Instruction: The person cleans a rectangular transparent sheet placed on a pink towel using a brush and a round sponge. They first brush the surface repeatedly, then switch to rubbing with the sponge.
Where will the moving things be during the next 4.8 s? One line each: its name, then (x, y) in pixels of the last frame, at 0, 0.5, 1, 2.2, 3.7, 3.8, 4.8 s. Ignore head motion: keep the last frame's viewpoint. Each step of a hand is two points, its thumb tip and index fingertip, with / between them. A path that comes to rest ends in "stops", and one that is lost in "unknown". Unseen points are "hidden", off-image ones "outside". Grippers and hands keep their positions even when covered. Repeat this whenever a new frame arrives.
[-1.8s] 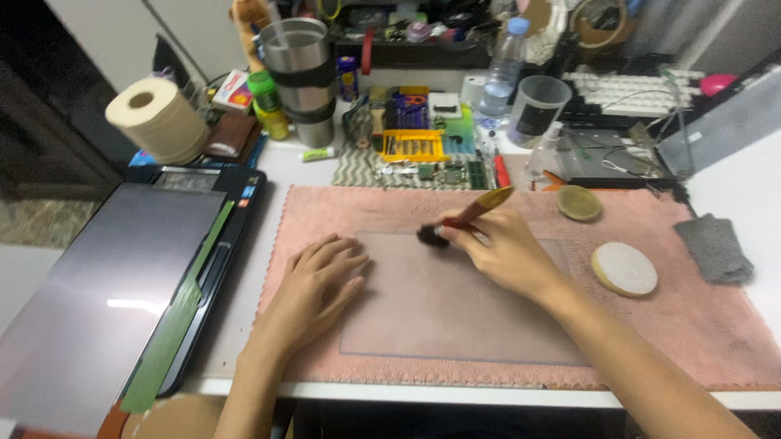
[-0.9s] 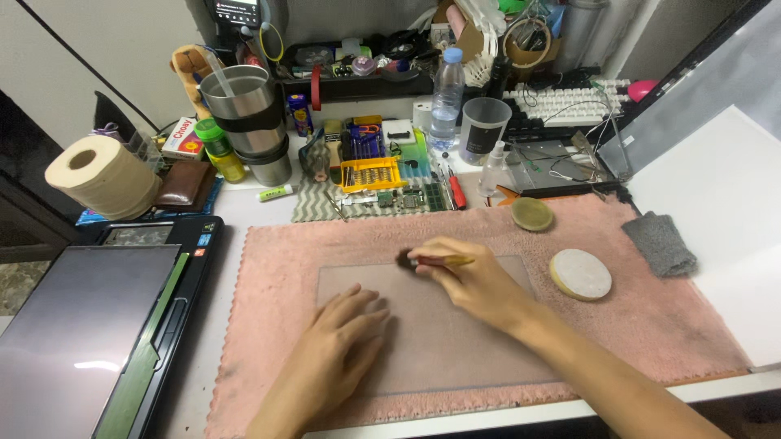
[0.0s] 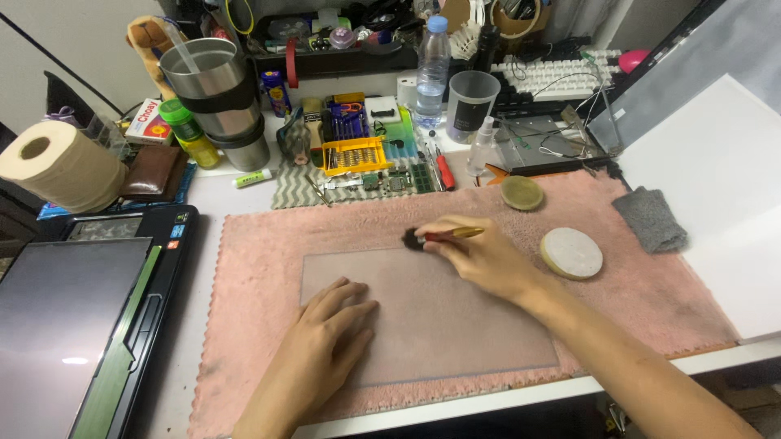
red-handled brush with black bristles: (442, 235) (468, 367) (470, 274) (545, 252) hidden hidden (628, 261)
olive-green round sponge: (521, 193) (521, 193) (521, 193) (521, 193) (521, 193) (524, 195) (316, 267)
left hand: (368, 334)/(377, 309) (369, 336)/(376, 307) (369, 335)/(375, 309) (367, 334)/(375, 309) (304, 288)/(289, 296) (305, 300)/(292, 291) (318, 303)/(307, 299)
right hand: (430, 250)/(416, 238) (459, 380)/(449, 377) (467, 291)/(457, 290) (523, 266)/(506, 252) (545, 217)/(551, 194) (512, 211)/(520, 183) (318, 291)/(318, 277)

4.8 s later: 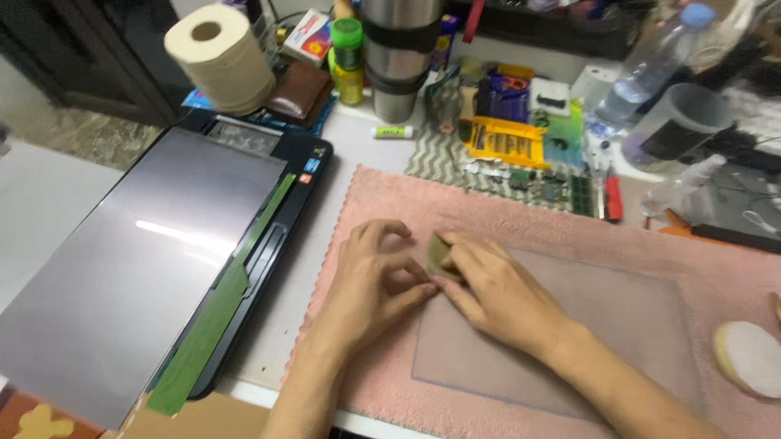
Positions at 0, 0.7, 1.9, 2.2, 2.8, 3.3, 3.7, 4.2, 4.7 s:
olive-green round sponge: (444, 256) (446, 246) (585, 282) (677, 304) (692, 311) (477, 268) (447, 270) (582, 305) (665, 299)
left hand: (431, 294)/(422, 285) (438, 297)/(437, 277) (433, 300)/(433, 278) (428, 298)/(429, 275) (427, 327)/(422, 290) (446, 326)/(432, 255) (451, 338)/(444, 235) (451, 334)/(441, 242) (448, 330)/(439, 240)
right hand: (437, 282)/(440, 266) (437, 275)/(421, 240) (581, 308)/(553, 273) (674, 329)/(643, 291) (675, 321)/(668, 276) (487, 304)/(458, 279) (446, 318)/(416, 273) (619, 358)/(559, 305) (671, 346)/(654, 277)

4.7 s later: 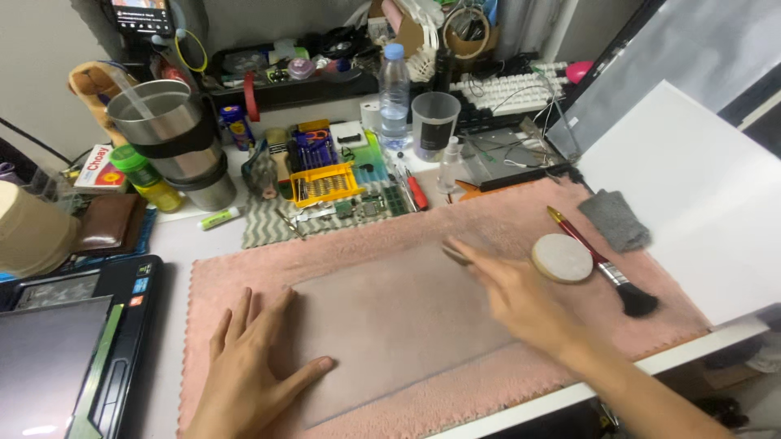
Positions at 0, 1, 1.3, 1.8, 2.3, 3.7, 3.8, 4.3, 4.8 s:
olive-green round sponge: (460, 254) (496, 269) (418, 283) (383, 325) (469, 291) (464, 292) (416, 304) (272, 302) (283, 305)
left hand: (331, 366)/(291, 292) (332, 403)/(296, 303) (332, 402)/(303, 307) (335, 414)/(307, 308) (324, 383)/(304, 308) (293, 335)/(289, 340) (298, 342)/(287, 341) (300, 351)/(254, 290) (298, 349)/(268, 261)
right hand: (486, 284)/(446, 242) (537, 296)/(478, 276) (469, 314)/(402, 298) (420, 342)/(370, 347) (518, 307)/(454, 302) (481, 279)/(461, 269) (427, 300)/(411, 275) (269, 313)/(252, 309) (293, 323)/(269, 318)

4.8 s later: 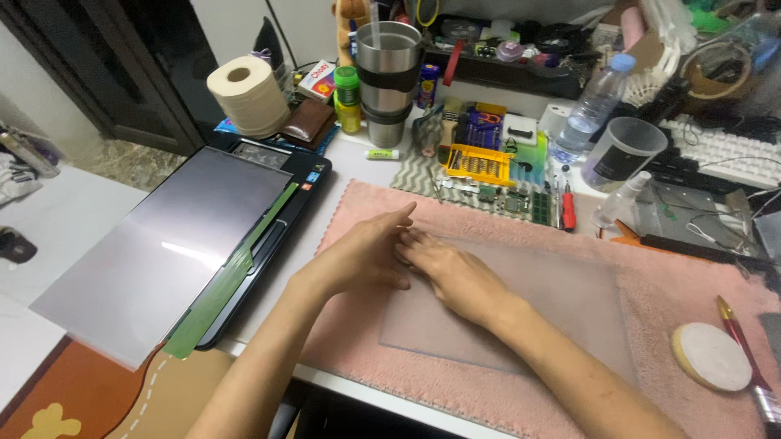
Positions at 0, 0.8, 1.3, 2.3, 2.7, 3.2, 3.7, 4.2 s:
olive-green round sponge: (411, 248) (411, 262) (403, 325) (442, 238) (432, 257) (411, 373) (457, 256) (451, 332)
left hand: (403, 290)/(415, 206) (413, 290)/(419, 238) (414, 255)/(419, 248) (414, 268)/(420, 249) (410, 268)/(417, 251) (412, 266)/(418, 250) (429, 264)/(440, 250) (430, 265)/(438, 248)
right hand: (413, 266)/(395, 252) (411, 280)/(392, 265) (405, 352)/(378, 327) (436, 244)/(421, 226) (431, 271)/(412, 251) (434, 396)/(391, 372) (469, 279)/(436, 241) (459, 360)/(423, 331)

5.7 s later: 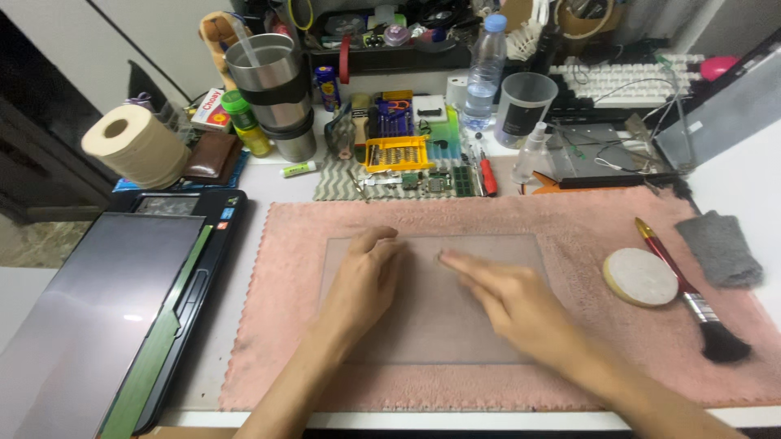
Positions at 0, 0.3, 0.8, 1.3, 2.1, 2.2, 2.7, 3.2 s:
olive-green round sponge: (458, 263) (446, 244) (455, 362) (474, 250) (518, 232) (511, 246) (538, 369) (545, 297)
left hand: (392, 258)/(403, 246) (420, 261)/(424, 248) (417, 263)/(422, 246) (448, 263)/(453, 246) (489, 268)/(491, 253) (487, 271)/(493, 250) (485, 276)/(489, 255) (423, 253)/(415, 266)
right hand: (470, 291)/(438, 263) (442, 262)/(421, 238) (473, 383)/(435, 359) (473, 262)/(450, 242) (519, 251)/(498, 227) (517, 259)/(491, 234) (573, 397)/(528, 364) (544, 336)/(546, 263)

